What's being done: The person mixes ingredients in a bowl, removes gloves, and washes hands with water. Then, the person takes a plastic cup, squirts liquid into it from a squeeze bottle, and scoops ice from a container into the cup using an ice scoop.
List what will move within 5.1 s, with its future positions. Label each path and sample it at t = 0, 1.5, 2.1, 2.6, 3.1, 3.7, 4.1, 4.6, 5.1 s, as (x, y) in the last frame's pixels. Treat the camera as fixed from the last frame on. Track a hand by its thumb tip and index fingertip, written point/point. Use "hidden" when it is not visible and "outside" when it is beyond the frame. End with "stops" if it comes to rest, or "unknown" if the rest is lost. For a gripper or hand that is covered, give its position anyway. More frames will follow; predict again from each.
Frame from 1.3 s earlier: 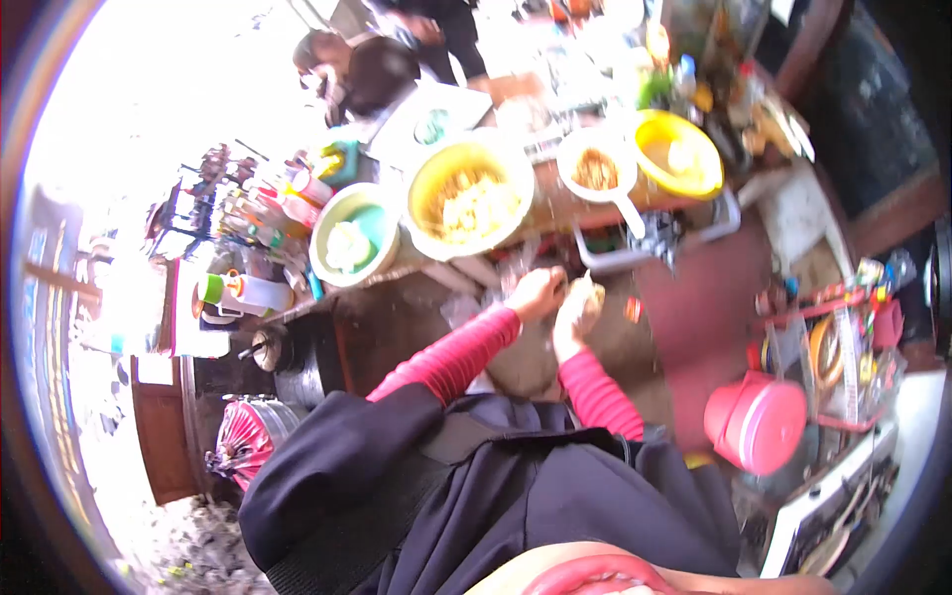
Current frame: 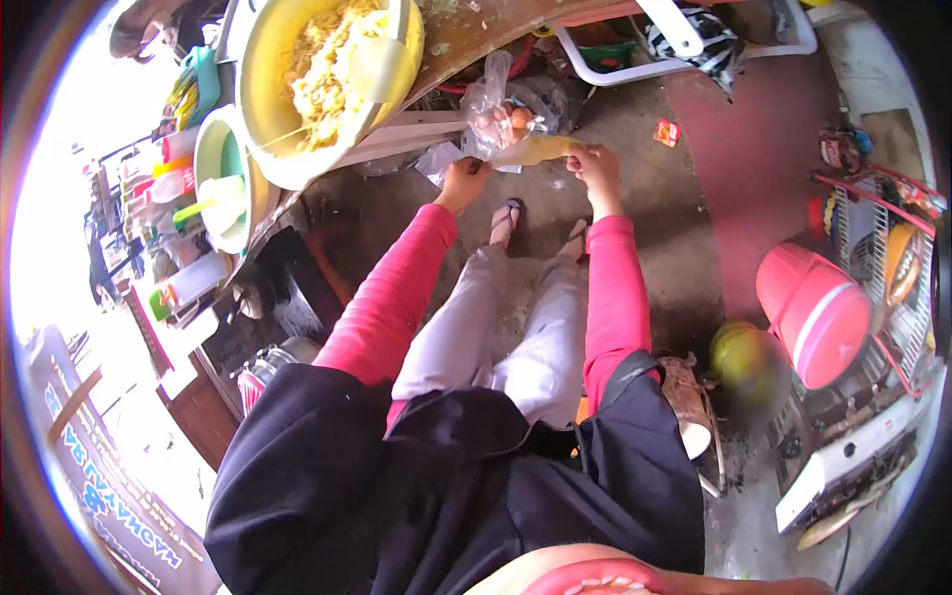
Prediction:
left hand: (492, 161)/(483, 169) outside unknown
right hand: (571, 143)/(572, 150) (854, 375)/(871, 367) outside (566, 551)/(592, 529) (654, 486)/(648, 477) (685, 460)/(677, 463) (676, 473)/(673, 469) (671, 426)/(671, 422) (688, 435)/(690, 430)

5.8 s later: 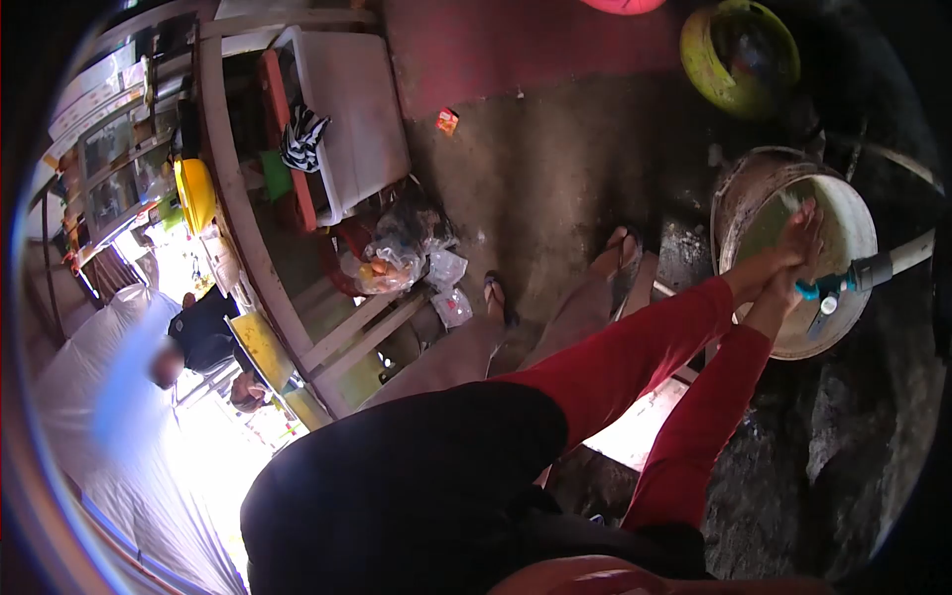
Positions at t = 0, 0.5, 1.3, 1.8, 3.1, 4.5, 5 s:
water tap handle: (827, 309) (827, 309) (827, 309) (827, 309) (827, 309) (841, 296) hidden
left hand: (799, 243)/(806, 242) (782, 268)/(782, 270) (782, 281)/(775, 288) (796, 242)/(803, 256) (785, 300)/(783, 285) (330, 366)/(333, 363) (404, 420)/(409, 417)
right hand: (820, 244)/(811, 218) (829, 224)/(814, 209) (817, 204)/(808, 195) (803, 224)/(800, 211) (782, 269)/(785, 262) (813, 304)/(820, 274) (731, 251)/(760, 234)

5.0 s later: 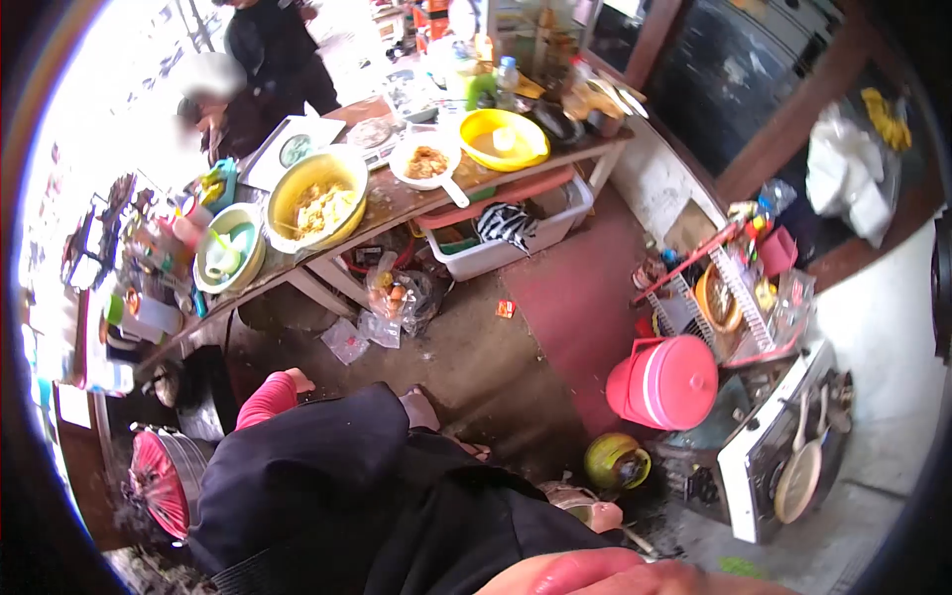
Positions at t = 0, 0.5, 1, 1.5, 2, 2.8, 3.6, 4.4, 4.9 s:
dark cloth with yellow trim: hidden (553, 74) (553, 74) (538, 57) (528, 80) (295, 378) (306, 361) (335, 323) (332, 347)
left hand: (306, 385)/(305, 385) (313, 357)/(313, 358) (327, 334)/(327, 341) (366, 322)/(366, 327) (402, 246)/(400, 240) (296, 378)/(309, 373) (305, 371)/(308, 352) (341, 336)/(332, 323) (331, 346)/(329, 335)
right hand: (595, 502)/(602, 505) (591, 382)/(610, 367) (531, 98)/(534, 94) (536, 73)/(536, 74) (558, 82)/(552, 80) (309, 363)/(300, 357) (272, 359)/(268, 369) (335, 370)/(331, 361) (352, 394)/(344, 388)

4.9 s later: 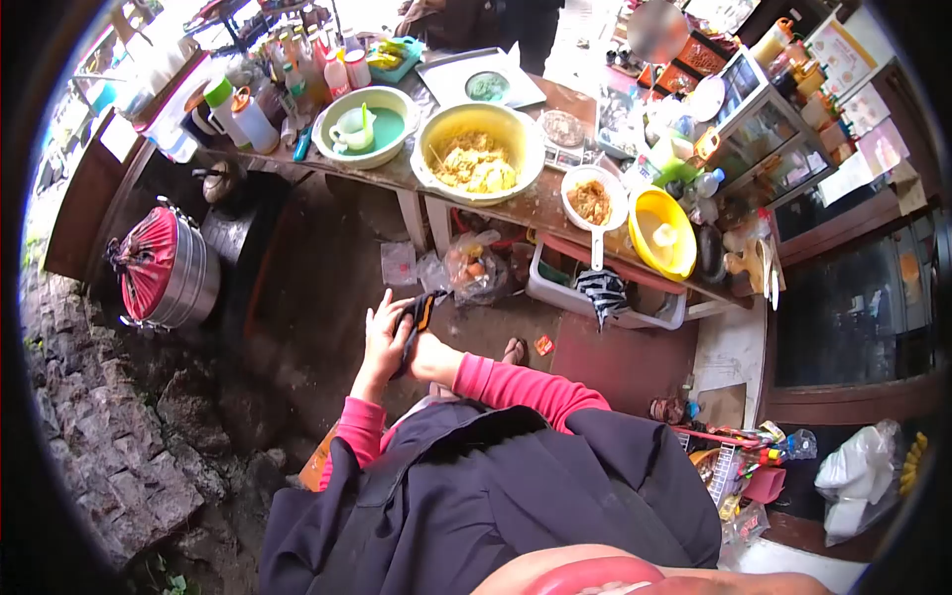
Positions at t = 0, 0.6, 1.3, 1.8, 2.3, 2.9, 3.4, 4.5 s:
dark cloth with yellow trim: (412, 324) (358, 291) (385, 318) (384, 334) (422, 351) (495, 350) (566, 309) (684, 276)
left hand: (408, 316)/(412, 303) (348, 300)/(362, 298) (369, 304)/(391, 284) (360, 319)/(378, 305) (402, 335)/(415, 336) (474, 318)/(470, 323) (562, 284)/(558, 281) (694, 312)/(710, 288)
right hand: (392, 359)/(388, 347) (349, 322)/(349, 321) (388, 287)/(388, 275) (384, 319)/(383, 287) (406, 379)/(392, 363) (520, 270)/(501, 261) (572, 288)/(553, 286) (694, 297)/(676, 283)

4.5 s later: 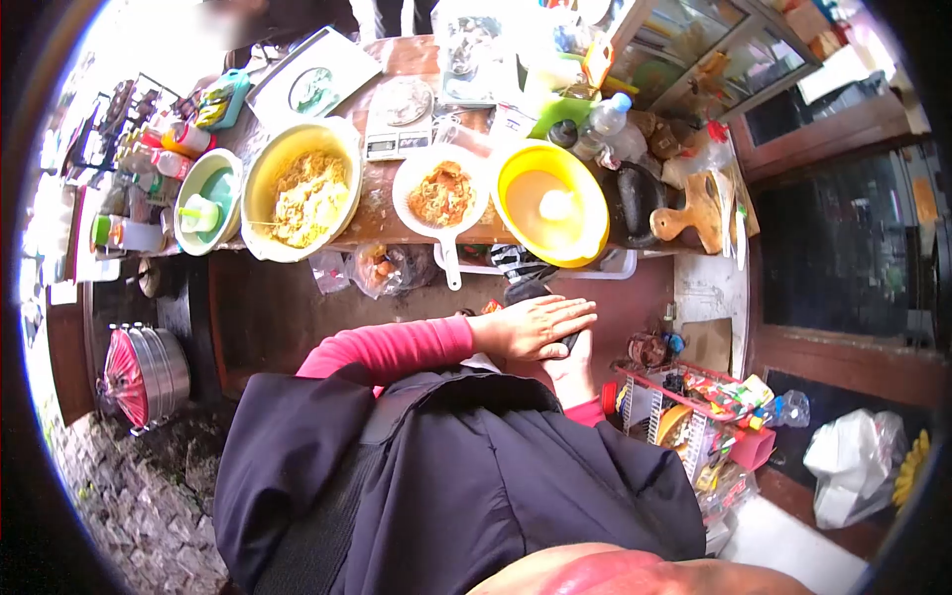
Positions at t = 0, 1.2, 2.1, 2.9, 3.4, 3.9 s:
white digital kitchen scale: (400, 118) (400, 118) (387, 114) (422, 78) (613, 414) hidden
left hand: (564, 355)/(593, 313) (362, 336)/(359, 326) (298, 323)/(300, 315) (319, 313)/(325, 308) (413, 360)/(418, 352) (489, 419)/(482, 412)
right hand: (587, 308)/(558, 292) (408, 129)/(410, 123) (403, 124)/(407, 131) (454, 80)/(457, 86) (605, 444)/(601, 444) (624, 416)/(622, 417)

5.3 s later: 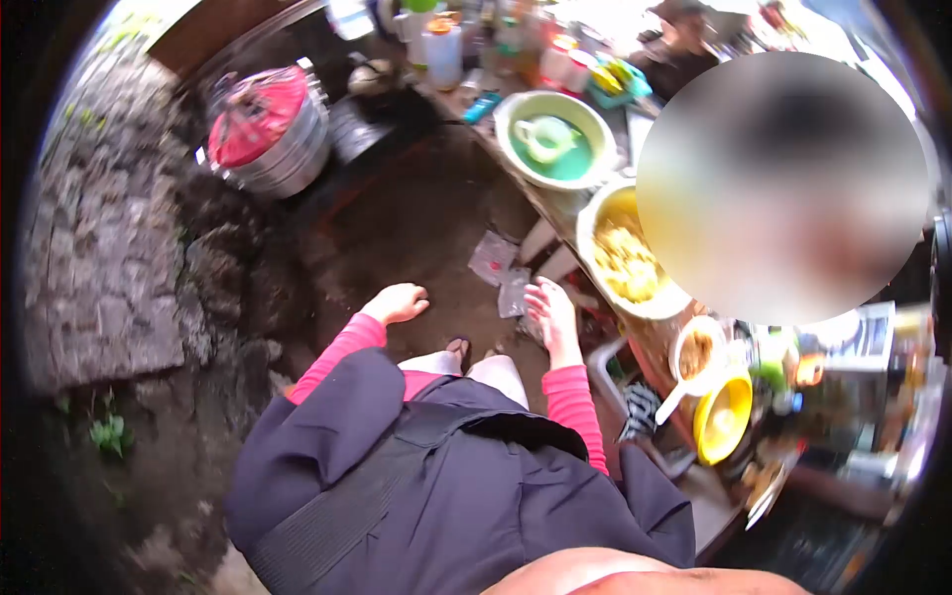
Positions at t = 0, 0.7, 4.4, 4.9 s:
large pale yellow bowl of dough: (628, 250) (642, 249) (647, 225) (647, 225)
left hand: (427, 302)/(423, 296) (371, 191)/(372, 187) unknown
right hand: (547, 284)/(541, 277) (603, 266)/(595, 262) unknown

